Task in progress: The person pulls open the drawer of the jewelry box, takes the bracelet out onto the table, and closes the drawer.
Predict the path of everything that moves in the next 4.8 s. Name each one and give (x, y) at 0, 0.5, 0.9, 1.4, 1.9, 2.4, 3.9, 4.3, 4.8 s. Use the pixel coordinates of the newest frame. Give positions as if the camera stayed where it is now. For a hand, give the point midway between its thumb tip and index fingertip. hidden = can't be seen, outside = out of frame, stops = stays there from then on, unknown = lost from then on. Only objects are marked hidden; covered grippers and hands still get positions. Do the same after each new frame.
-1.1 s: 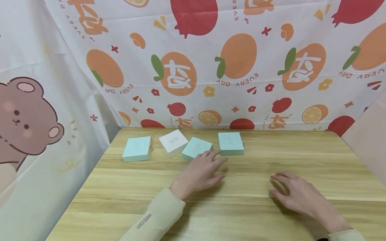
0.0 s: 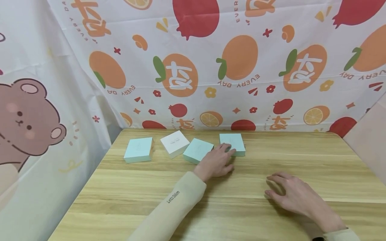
mint green jewelry box with drawer: (232, 144) (232, 151) (231, 161) (230, 165) (229, 167) (227, 179) (223, 188) (221, 188) (219, 187)
left hand: (226, 158) (225, 167) (221, 176) (220, 169) (219, 173) (216, 185) (213, 195) stops
right hand: (257, 186) (256, 188) (257, 188) (255, 185) (253, 183) (243, 179) (226, 187) (225, 188) (223, 187)

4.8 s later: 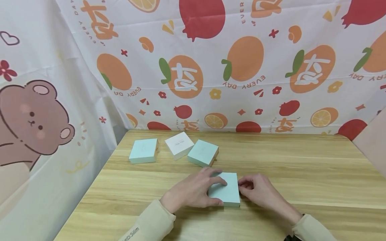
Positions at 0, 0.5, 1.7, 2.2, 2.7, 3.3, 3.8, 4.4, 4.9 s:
right hand: (228, 189) (228, 189) (229, 190) (234, 192) (233, 192) (235, 192) (236, 192) stops

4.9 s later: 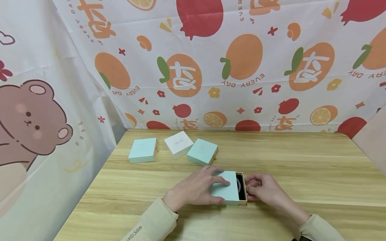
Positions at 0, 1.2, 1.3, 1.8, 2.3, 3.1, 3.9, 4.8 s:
right hand: (235, 187) (236, 186) (236, 186) (238, 186) (238, 186) (240, 186) (242, 186) (243, 186)

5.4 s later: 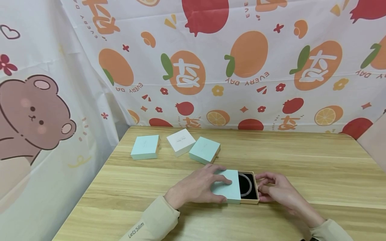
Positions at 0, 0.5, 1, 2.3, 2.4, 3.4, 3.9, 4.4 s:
right hand: (247, 185) (249, 185) (250, 185) (255, 186) (255, 186) (257, 184) (253, 177) (245, 182)

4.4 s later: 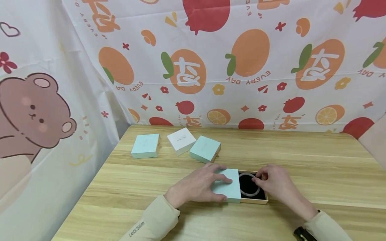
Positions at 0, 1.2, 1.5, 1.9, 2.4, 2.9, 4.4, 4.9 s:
translucent bangle bracelet: (249, 184) (251, 184) (252, 184) (252, 185) (255, 184) (255, 183) (265, 171) (269, 167)
right hand: (245, 182) (251, 179) (251, 179) (251, 180) (252, 179) (253, 178) (264, 169) (268, 166)

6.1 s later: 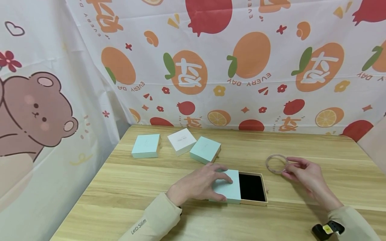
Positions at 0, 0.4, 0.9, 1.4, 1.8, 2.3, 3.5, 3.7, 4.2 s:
translucent bangle bracelet: (277, 164) (278, 162) (282, 158) (285, 156) stops
right hand: (276, 164) (277, 161) (279, 159) (280, 157) stops

